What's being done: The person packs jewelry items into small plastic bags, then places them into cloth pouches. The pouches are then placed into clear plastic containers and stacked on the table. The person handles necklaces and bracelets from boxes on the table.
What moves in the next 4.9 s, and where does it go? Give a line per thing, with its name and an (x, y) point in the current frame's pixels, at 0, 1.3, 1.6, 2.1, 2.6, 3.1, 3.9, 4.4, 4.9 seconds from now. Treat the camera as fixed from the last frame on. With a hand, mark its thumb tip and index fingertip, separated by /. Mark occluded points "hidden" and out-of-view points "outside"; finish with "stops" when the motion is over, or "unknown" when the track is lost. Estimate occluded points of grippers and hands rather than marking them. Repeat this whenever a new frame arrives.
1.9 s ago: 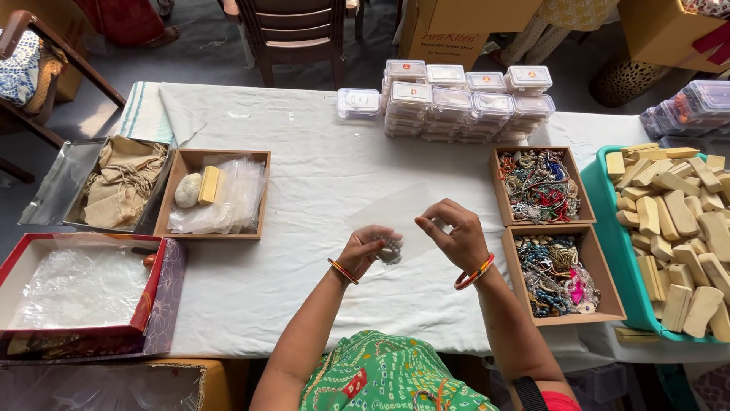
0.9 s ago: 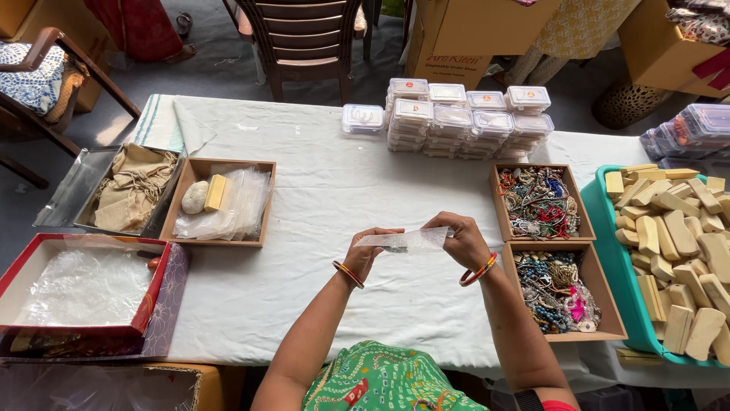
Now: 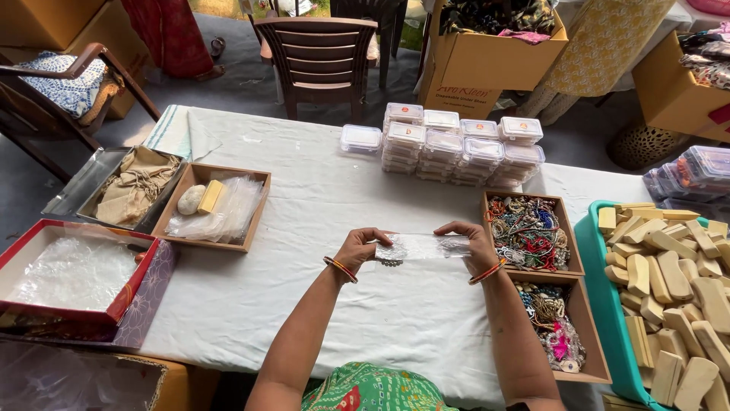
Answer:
small clear plastic bag with silver pendant: (406, 249) (361, 248) (350, 255) (347, 246) (340, 249) (326, 251) (297, 253) (309, 242) (327, 258)
left hand: (387, 245)/(390, 241) (352, 242)/(353, 241) (341, 245)/(346, 241) (336, 247)/(342, 244) (333, 241)/(338, 237) (323, 243)/(324, 242) (299, 248)/(301, 246) (160, 186)/(150, 180) (128, 189)/(128, 191)
right hand: (441, 242)/(439, 233) (373, 242)/(368, 234) (365, 249)/(357, 245) (353, 252)/(357, 248) (351, 249)/(353, 241) (335, 239)/(334, 237) (291, 268)/(289, 239) (313, 249)/(313, 238) (329, 264)/(333, 254)

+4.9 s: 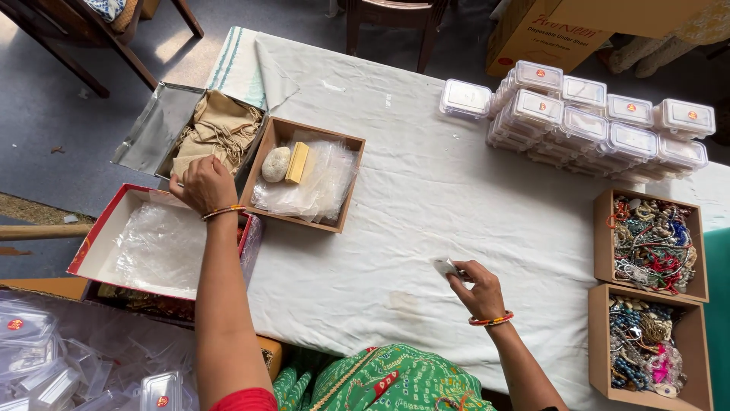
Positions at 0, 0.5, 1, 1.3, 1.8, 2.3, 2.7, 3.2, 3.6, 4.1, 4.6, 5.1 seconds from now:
small clear plastic bag with silver pendant: (446, 268) (455, 286) (461, 297) (451, 295) (467, 270) hidden hidden hidden hidden hidden hidden hidden
beige cloth drawstring pouch: hidden hidden (235, 117) (244, 120) (454, 253) (488, 265) (475, 276) (487, 300) (482, 305) (474, 296) (483, 304) (478, 303)
left hand: (220, 163)/(217, 163) (249, 178)/(221, 153) (254, 141)/(249, 129) (248, 119)/(245, 118) (446, 260)/(458, 249) (476, 308)/(493, 301) (479, 282)/(470, 276) (487, 307)/(481, 297) (474, 305)/(473, 301) (466, 319)/(458, 295) (457, 318)/(450, 315) (482, 324)/(480, 317)
right hand: (449, 276)/(452, 265) (460, 296)/(461, 284) (465, 307)/(468, 296) (455, 305)/(459, 293) (467, 279)/(471, 271) (495, 292)/(499, 285) (497, 307)/(498, 292) (507, 330)/(524, 314) (509, 332)/(507, 317) (487, 320)/(483, 306) (486, 339)/(485, 316) (493, 341)/(496, 327)

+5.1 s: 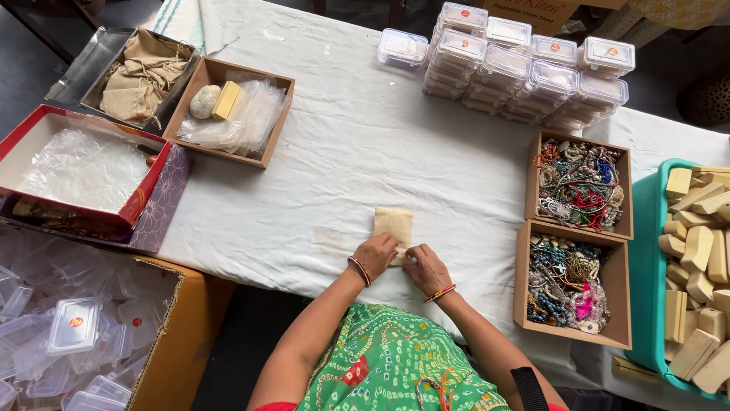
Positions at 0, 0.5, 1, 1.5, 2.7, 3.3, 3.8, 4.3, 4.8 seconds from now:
beige cloth drawstring pouch: (392, 232) (392, 230) (389, 234) (390, 233) (391, 234) (357, 218) (353, 207) (270, 226) (391, 212)
clear plastic container with red sticker: (75, 326) (75, 326) (75, 326) (75, 326) (75, 326) (75, 326) (59, 298) (272, 184) (352, 191)
left hand: (396, 252)/(394, 244) (386, 259)/(390, 249) (381, 256)/(386, 250) (383, 240)/(383, 236) (390, 227)/(387, 218) (201, 218)/(189, 206) (99, 304)/(45, 296) (272, 210)/(268, 165) (357, 234)/(356, 215)
right hand: (405, 267)/(409, 254) (401, 270)/(392, 247) (402, 259)/(396, 247) (400, 246)/(400, 241) (387, 237)/(389, 218) (360, 209)/(358, 207) (355, 198)/(357, 198) (286, 227)/(273, 215) (394, 217)/(396, 212)

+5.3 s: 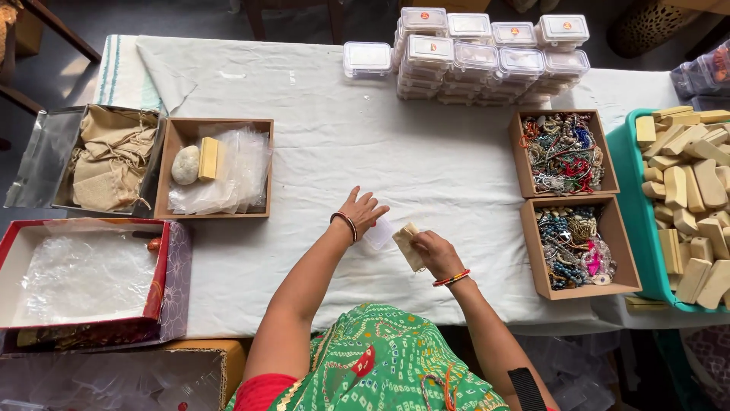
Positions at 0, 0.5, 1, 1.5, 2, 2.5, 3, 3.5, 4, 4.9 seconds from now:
beige cloth drawstring pouch: (409, 245) (392, 256) (379, 254) (371, 253) (369, 250) (377, 245) (380, 240) (373, 244) stops
left hand: (366, 221)/(390, 207) (377, 260)/(376, 224) (364, 228)/(369, 225) (365, 230)/(365, 225) (360, 234)/(347, 224) (366, 254)/(364, 248) (367, 249)/(366, 240) (360, 257)/(365, 252) (359, 255)/(365, 250) (362, 262)/(366, 248)
right hand: (417, 244)/(416, 240) (395, 254)/(385, 246) (385, 258)/(371, 235) (380, 259)/(373, 243) (374, 264)/(370, 261) (382, 264)/(407, 244) (365, 261)/(372, 251) (379, 262)/(384, 258) (388, 257)/(385, 255) (387, 267)/(384, 252)

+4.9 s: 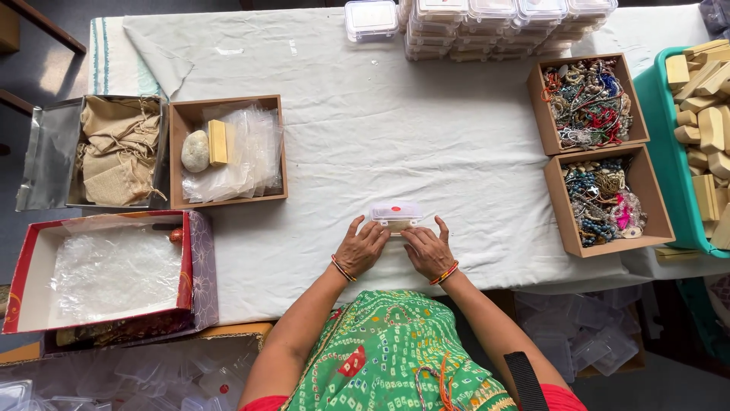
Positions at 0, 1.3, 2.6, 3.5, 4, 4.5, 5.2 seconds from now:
clear plastic container with red sticker: (395, 219) (446, 216) outside stops
brown corded necklace: hidden hidden hidden hidden (613, 188) (650, 162) (525, 185)
left hand: (382, 244)/(385, 230) (430, 226)/(436, 212) (443, 221)/(434, 184) (435, 214)/(422, 184) (432, 217)/(421, 187) (501, 195)/(495, 171) (520, 169)/(518, 177)
right hand: (408, 247)/(404, 233) (454, 221)/(450, 207) (607, 28)/outside (635, 177)/(638, 169) (613, 185)/(624, 175) (663, 155)/(675, 157) (549, 166)/(543, 172)

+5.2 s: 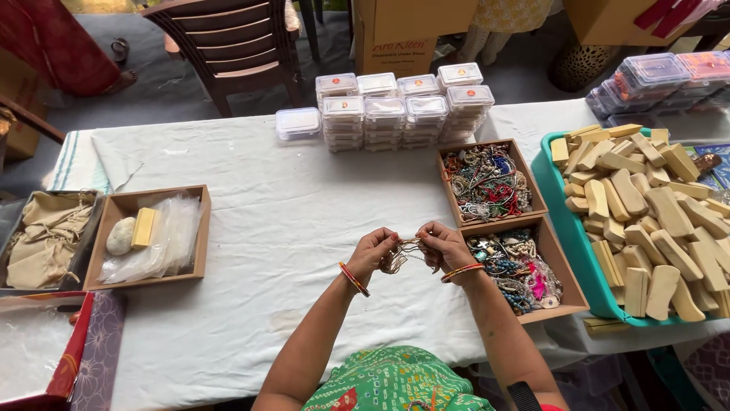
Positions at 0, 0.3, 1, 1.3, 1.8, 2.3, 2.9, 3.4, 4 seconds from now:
brown corded necklace: (405, 250) (401, 244) (381, 281) (385, 269) (379, 255) (353, 265) (306, 272) (304, 277) (287, 252)
left hand: (395, 235)/(399, 242) (387, 251)/(383, 254) (378, 260)/(379, 271) (376, 261)/(380, 271) (371, 263)/(370, 275) (348, 247)/(360, 245) (295, 274)/(298, 265) (297, 286)/(301, 282) (280, 255)/(288, 241)
right hand: (424, 232)/(422, 238) (429, 239)/(433, 223) (387, 267)/(382, 255) (387, 264)/(387, 257) (385, 246)/(377, 240) (358, 262)/(350, 258) (312, 268)/(315, 279) (305, 263)/(309, 255) (295, 264)/(296, 255)

